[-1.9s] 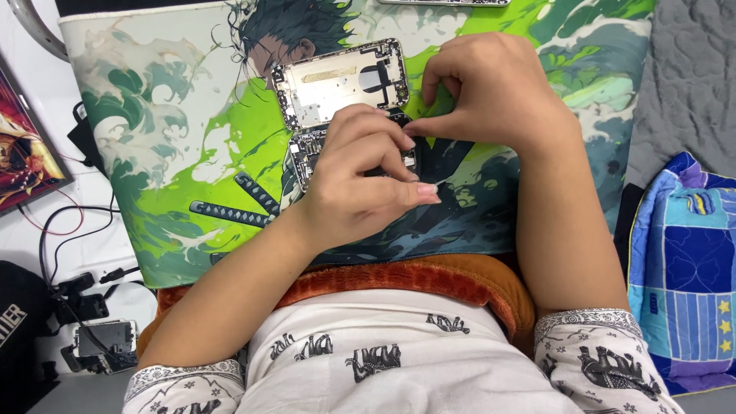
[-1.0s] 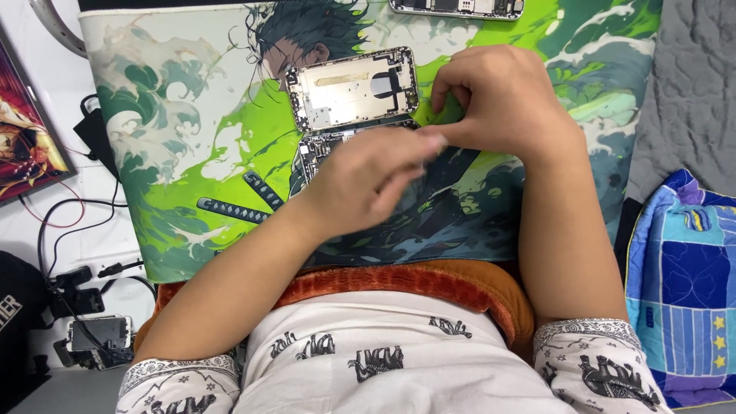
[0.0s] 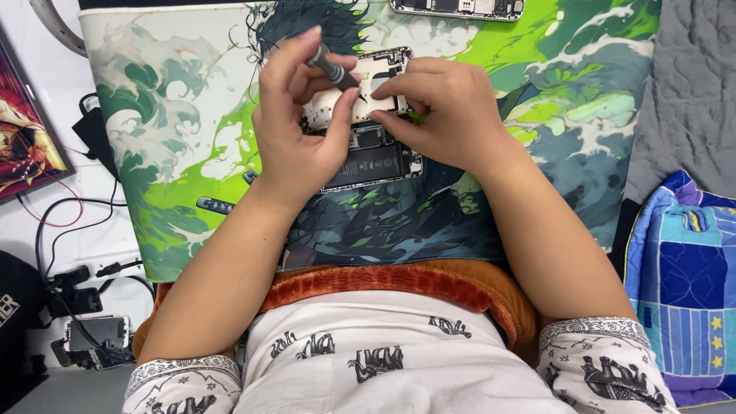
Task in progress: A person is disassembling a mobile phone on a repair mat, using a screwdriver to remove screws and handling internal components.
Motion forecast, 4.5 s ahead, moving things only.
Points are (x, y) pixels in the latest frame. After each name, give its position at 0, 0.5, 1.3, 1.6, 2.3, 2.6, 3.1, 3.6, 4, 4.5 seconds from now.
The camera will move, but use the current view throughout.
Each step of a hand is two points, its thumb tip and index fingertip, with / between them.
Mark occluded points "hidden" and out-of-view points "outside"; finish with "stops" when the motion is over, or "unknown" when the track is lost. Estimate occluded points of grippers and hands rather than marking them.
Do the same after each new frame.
gray precision screwdriver: (336, 72) (354, 86) (375, 102) (312, 60) (298, 52) (371, 108) (404, 132) (408, 137) (404, 135) (412, 155)
left hand: (354, 91)/(316, 40) (370, 104)/(340, 58) (384, 111)/(378, 82) (341, 77)/(279, 29) (313, 60)/(243, 13) (391, 128)/(358, 79) (416, 151)/(411, 110) (419, 154)/(419, 118) (417, 155)/(412, 113) (423, 173)/(427, 136)
right hand: (372, 108)/(376, 102) (379, 105)/(384, 114) (391, 111)/(396, 116) (416, 82)/(419, 87) (406, 124)/(436, 118) (405, 123)/(436, 117) (419, 115)/(439, 117) (423, 112)/(437, 118) (422, 114)/(439, 118) (412, 121)/(436, 116)

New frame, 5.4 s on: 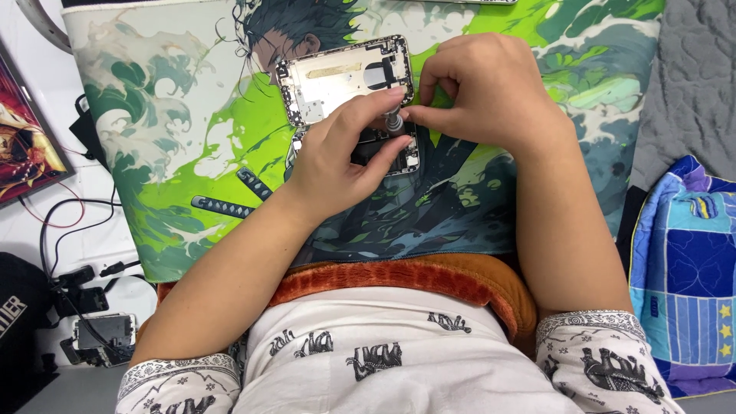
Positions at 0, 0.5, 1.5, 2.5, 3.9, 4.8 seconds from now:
left hand: (408, 143)/(398, 96) (429, 158)/(427, 143) (402, 147)/(434, 134) (411, 147)/(407, 105) (420, 158)/(429, 170) (387, 164)/(437, 150)
right hand: (409, 109)/(433, 108) (421, 106)/(433, 108) (409, 111)/(433, 108) (406, 172)/(433, 117) (412, 162)/(427, 109) (411, 176)/(423, 113)

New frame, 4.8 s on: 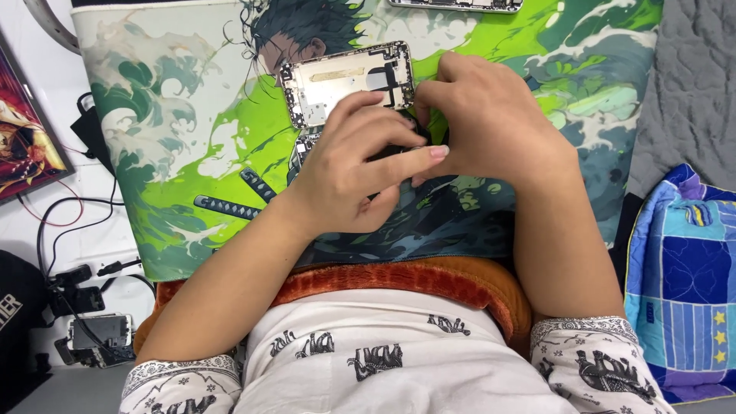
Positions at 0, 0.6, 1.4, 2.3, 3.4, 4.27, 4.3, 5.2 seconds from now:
gray precision screwdriver: hidden (405, 142) (382, 116) (409, 155) (414, 170) (413, 165) (414, 166) hidden
left hand: (390, 166)/(440, 153) (407, 152)/(417, 126) (396, 135)/(367, 91) (418, 173)/(420, 135) (418, 175)/(434, 156) (420, 172)/(432, 150) (420, 172)/(432, 150) (423, 196)/(448, 210)
right hand: (412, 179)/(425, 117) (403, 173)/(431, 118) (399, 145)/(409, 143) (422, 138)/(439, 128) (429, 131)/(440, 128) (430, 129)/(441, 127) (429, 129)/(441, 127) (421, 143)/(438, 132)

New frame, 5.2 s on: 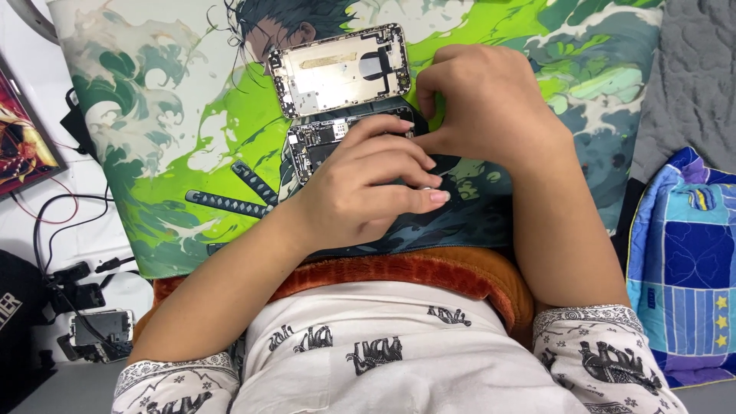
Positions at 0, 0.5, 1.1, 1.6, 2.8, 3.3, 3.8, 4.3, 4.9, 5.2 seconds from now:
gray precision screwdriver: hidden hidden hidden hidden hidden (369, 121) (397, 149) (427, 197) (285, 52) (314, 57)
left hand: (418, 188)/(444, 202) (412, 181)/(430, 169) (434, 199)/(446, 210) (434, 197)/(431, 209) (410, 166)/(428, 149) (387, 143)/(363, 93) (409, 167)/(405, 130) (435, 200)/(451, 206) (306, 69)/(248, 22) (333, 75)/(296, 30)
right hand: (417, 132)/(434, 120) (409, 141)/(432, 120) (415, 133)/(428, 119) (416, 128)/(428, 119) (421, 133)/(428, 119) (398, 152)/(430, 119) (408, 137)/(426, 120) (405, 143)/(433, 120) (401, 73)/(423, 81) (381, 80)/(378, 83)

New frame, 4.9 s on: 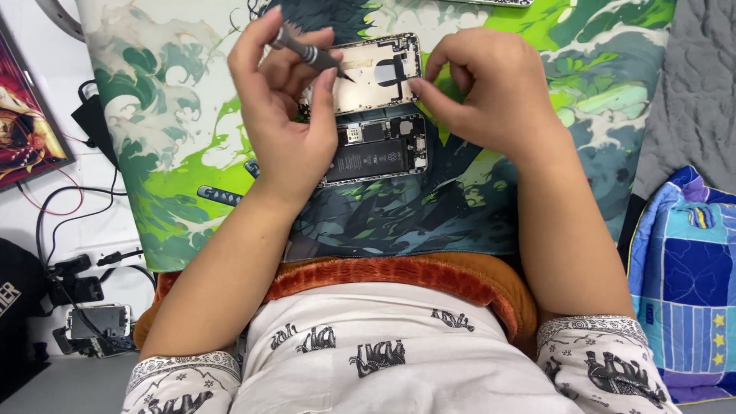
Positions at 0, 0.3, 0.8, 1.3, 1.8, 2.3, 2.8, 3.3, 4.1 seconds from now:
gray precision screwdriver: (311, 54) (337, 60) (348, 74) (358, 83) (357, 84) (359, 86) (359, 85) (326, 63) (405, 125)
left hand: (328, 72)/(279, 23) (353, 79)/(323, 34) (363, 92)/(330, 49) (372, 99)/(348, 65) (372, 101)/(344, 62) (374, 101)/(347, 61) (374, 100)/(347, 61) (349, 81)/(286, 24) (419, 146)/(413, 106)
right hand: (417, 80)/(438, 88) (397, 86)/(394, 88) (376, 94)/(385, 94) (384, 93)/(384, 98) (384, 96)/(385, 100) (385, 98)/(387, 101) (385, 98)/(387, 105) (425, 82)/(440, 88) (417, 121)/(448, 116)

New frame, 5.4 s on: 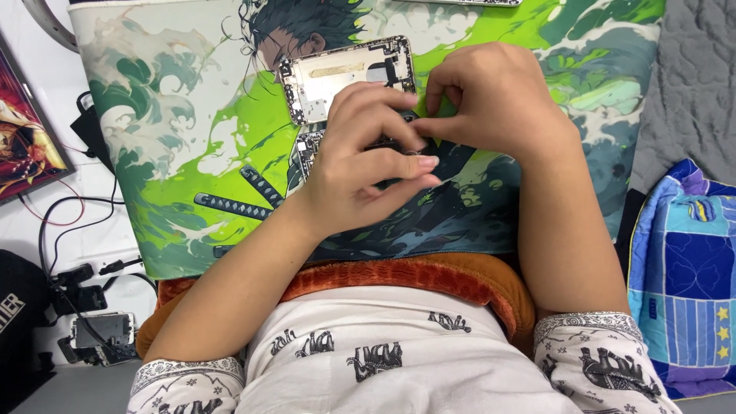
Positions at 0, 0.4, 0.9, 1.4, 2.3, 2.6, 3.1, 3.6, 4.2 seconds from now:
gray precision screwdriver: hidden hidden hidden (413, 182) (343, 108) (348, 110) (353, 110) stops
left hand: (429, 165)/(430, 172) (416, 156)/(432, 151) (398, 141)/(424, 119) (417, 194)/(431, 164) (366, 123)/(314, 78) (369, 129)/(323, 85) (374, 127)/(339, 88) (373, 124)/(335, 86) (378, 126)/(336, 80)
right hand: (417, 116)/(439, 117) (428, 116)/(438, 116) (434, 110)/(436, 110) (403, 116)/(436, 113) (383, 134)/(390, 128) (384, 135)/(392, 129) (384, 135)/(391, 130) (385, 131)/(388, 130) (420, 102)/(434, 104)

